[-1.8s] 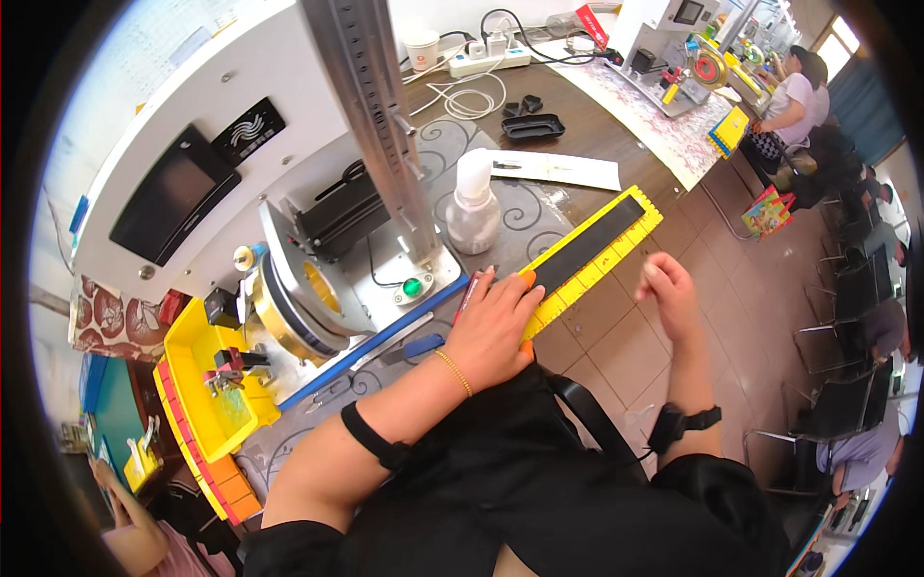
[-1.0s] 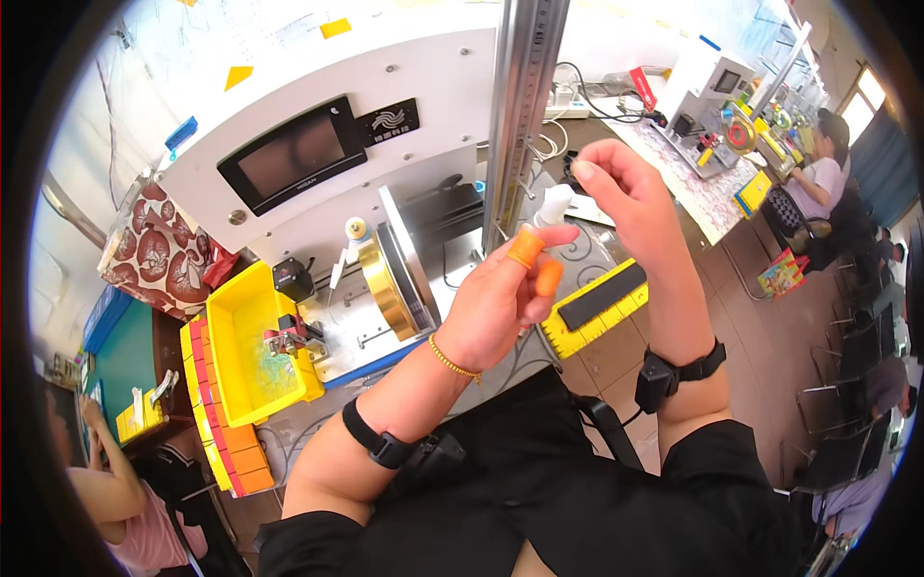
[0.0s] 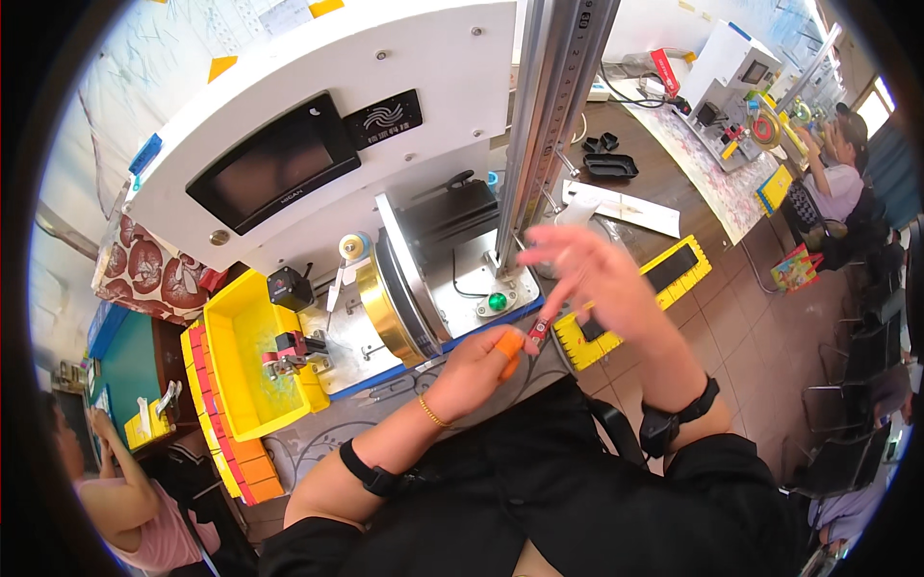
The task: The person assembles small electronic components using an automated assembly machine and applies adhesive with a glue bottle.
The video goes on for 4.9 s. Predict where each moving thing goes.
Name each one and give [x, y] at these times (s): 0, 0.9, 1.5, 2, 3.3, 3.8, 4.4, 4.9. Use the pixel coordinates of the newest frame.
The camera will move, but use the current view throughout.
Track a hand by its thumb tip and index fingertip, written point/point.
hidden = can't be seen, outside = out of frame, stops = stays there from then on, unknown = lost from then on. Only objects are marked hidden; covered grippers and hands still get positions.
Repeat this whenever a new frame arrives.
gold winding wheel with blue thread spool: [390, 307] [390, 307] [390, 307] [390, 307] [378, 343] [374, 328] [364, 326] [338, 333]
left hand: [514, 331]/[528, 351] [377, 308]/[391, 298] [352, 357]/[350, 352] [327, 387]/[319, 382] [357, 321]/[378, 313] [374, 347]/[391, 320] [349, 326]/[359, 321] [328, 350]/[348, 337]
right hand: [557, 247]/[540, 239] [404, 297]/[401, 290] [465, 332]/[460, 332] [350, 372]/[344, 362] [330, 296]/[324, 278] [358, 329]/[348, 331] [362, 339]/[339, 314] [328, 344]/[326, 338]

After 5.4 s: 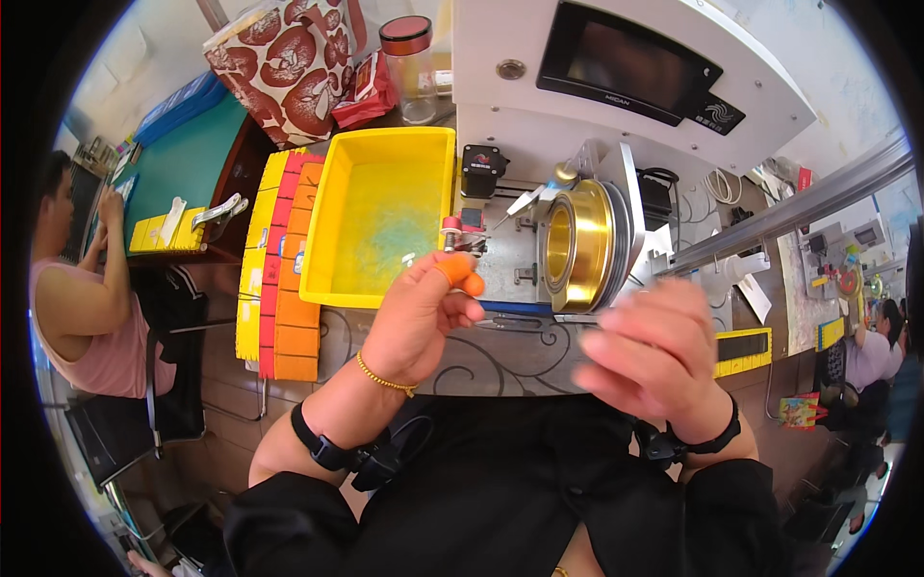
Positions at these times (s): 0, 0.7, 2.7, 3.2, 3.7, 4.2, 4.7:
white glue bottle with needle tip: [751, 264] [751, 264] [751, 264] [751, 264] [751, 264] [745, 271] [796, 306]
left hand: [461, 264]/[468, 264] [433, 257]/[425, 261] [442, 249]/[435, 253] [445, 252]/[437, 257] [434, 254]/[427, 261] [448, 258]/[448, 260] [470, 275]/[470, 276]
right hand: [572, 364]/[592, 336] [578, 390]/[595, 389] unknown

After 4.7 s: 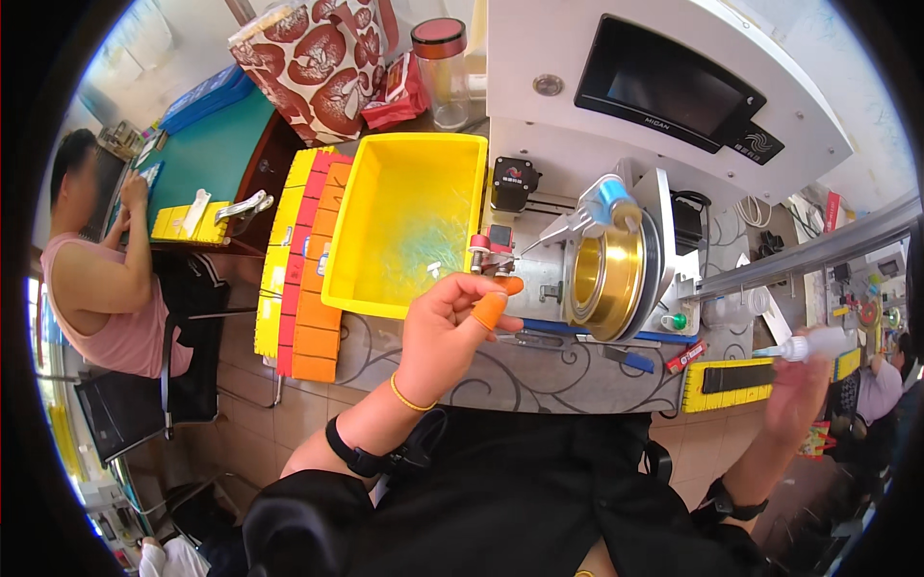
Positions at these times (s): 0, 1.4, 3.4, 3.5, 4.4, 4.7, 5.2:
white glue bottle with needle tip: [816, 345] [609, 233] [851, 364] [853, 367] [775, 296] stops
metal thread snips: [534, 342] [534, 342] [534, 342] [534, 342] [534, 342] [518, 340] [566, 382]
left hand: [494, 292]/[494, 293] [506, 304]/[501, 301] [478, 300]/[471, 300] [476, 299]/[470, 299] [487, 285]/[488, 281] [481, 290]/[480, 285] [539, 242]/[534, 241]
right hand: [818, 352]/[817, 324] [588, 266]/[627, 214] [851, 385]/[854, 341] [851, 375]/[854, 343] [592, 371]/[600, 355] [535, 357]/[537, 343] [559, 385]/[565, 389]

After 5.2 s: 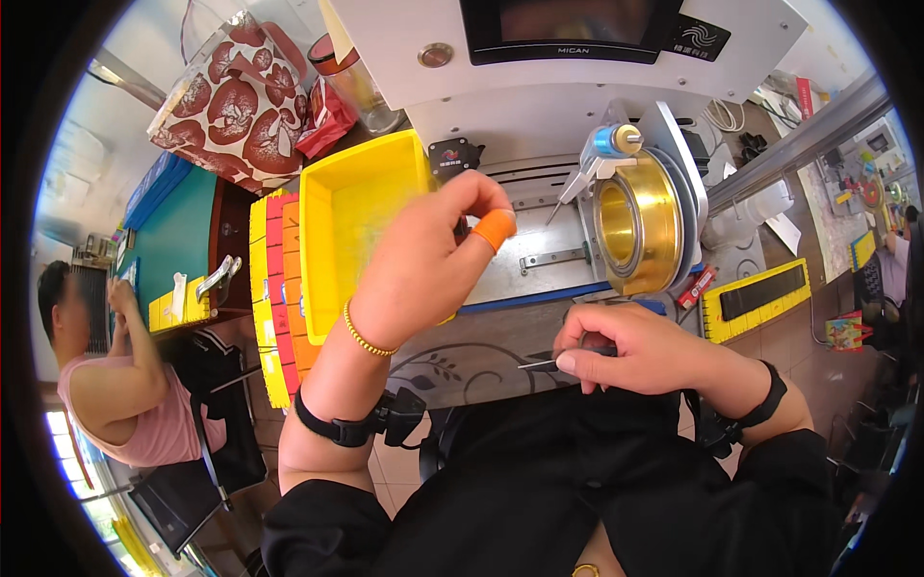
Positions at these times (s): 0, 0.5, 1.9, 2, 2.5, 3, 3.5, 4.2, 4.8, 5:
metal thread snips: [566, 358] [571, 307] [546, 310] [541, 310] [539, 311] [541, 310] [526, 336] [534, 338] stops
left hand: [495, 219]/[490, 219] [498, 213]/[496, 217] [465, 224]/[470, 232] [470, 217]/[474, 227] [480, 210]/[478, 213] [465, 222]/[466, 195] [463, 227]/[460, 192] [464, 223]/[465, 191] [464, 231]/[466, 195] [465, 232]/[469, 197]
right hand: [562, 361]/[572, 360] [570, 316]/[579, 307] [554, 322]/[571, 309] [551, 324]/[568, 310] [548, 324]/[564, 311] [551, 325]/[567, 312] [535, 344]/[541, 331] [491, 256]/[498, 244] [514, 264]/[513, 250] [515, 249]/[507, 237]

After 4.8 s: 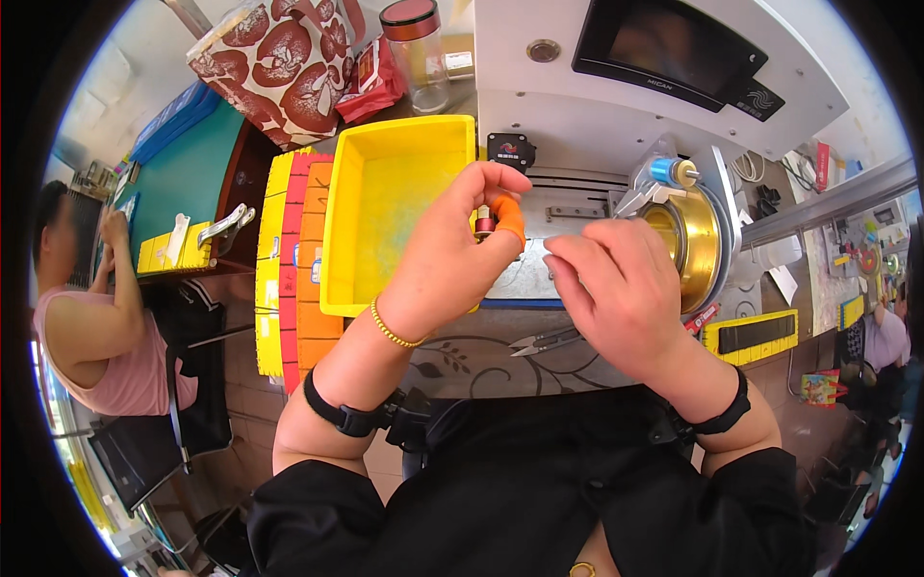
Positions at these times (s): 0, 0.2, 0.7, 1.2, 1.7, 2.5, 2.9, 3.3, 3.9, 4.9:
white glue bottle with needle tip: [781, 252] [781, 252] [781, 252] [781, 252] [781, 252] [781, 252] [770, 252] [866, 311] [661, 227] [647, 226]
left hand: [514, 225]/[521, 191] [515, 226]/[524, 193] [511, 226]/[523, 193] [512, 227]/[534, 202] [514, 227]/[533, 204] [513, 228]/[529, 209] [492, 232]/[515, 210] [507, 234]/[527, 209] stops
right hand: [559, 266]/[565, 252] [560, 252]/[560, 238] [555, 249]/[564, 246] [556, 248]/[559, 246] [548, 246]/[557, 242] [813, 315]/[833, 296] [777, 266]/[789, 253] [854, 306]/[859, 292] [637, 251]/[670, 196] unknown

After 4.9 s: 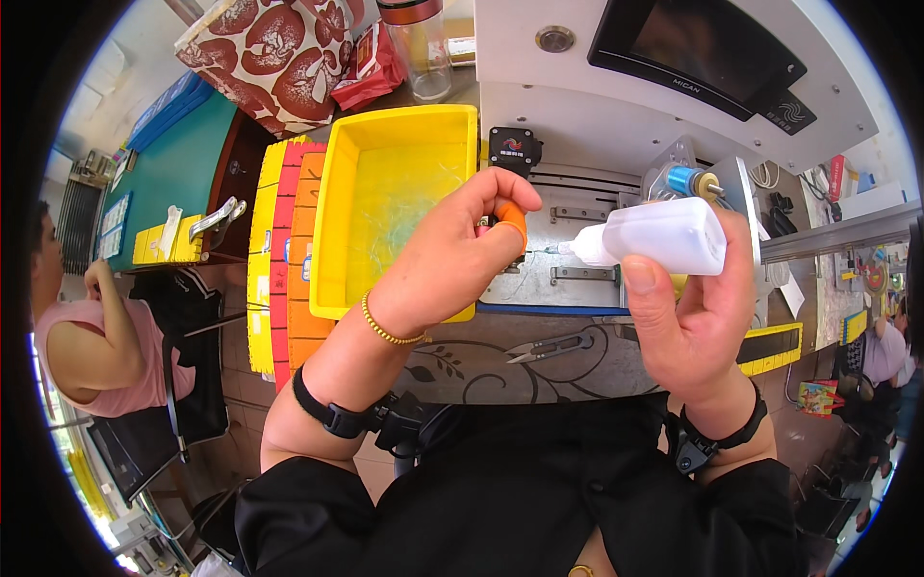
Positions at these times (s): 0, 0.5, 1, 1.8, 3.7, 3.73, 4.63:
white glue bottle with needle tip: [658, 238] [651, 238] [649, 235] [859, 355] [799, 275] stops
metal thread snips: [549, 348] [549, 348] [549, 348] [549, 348] [549, 348] [549, 348] [563, 360]

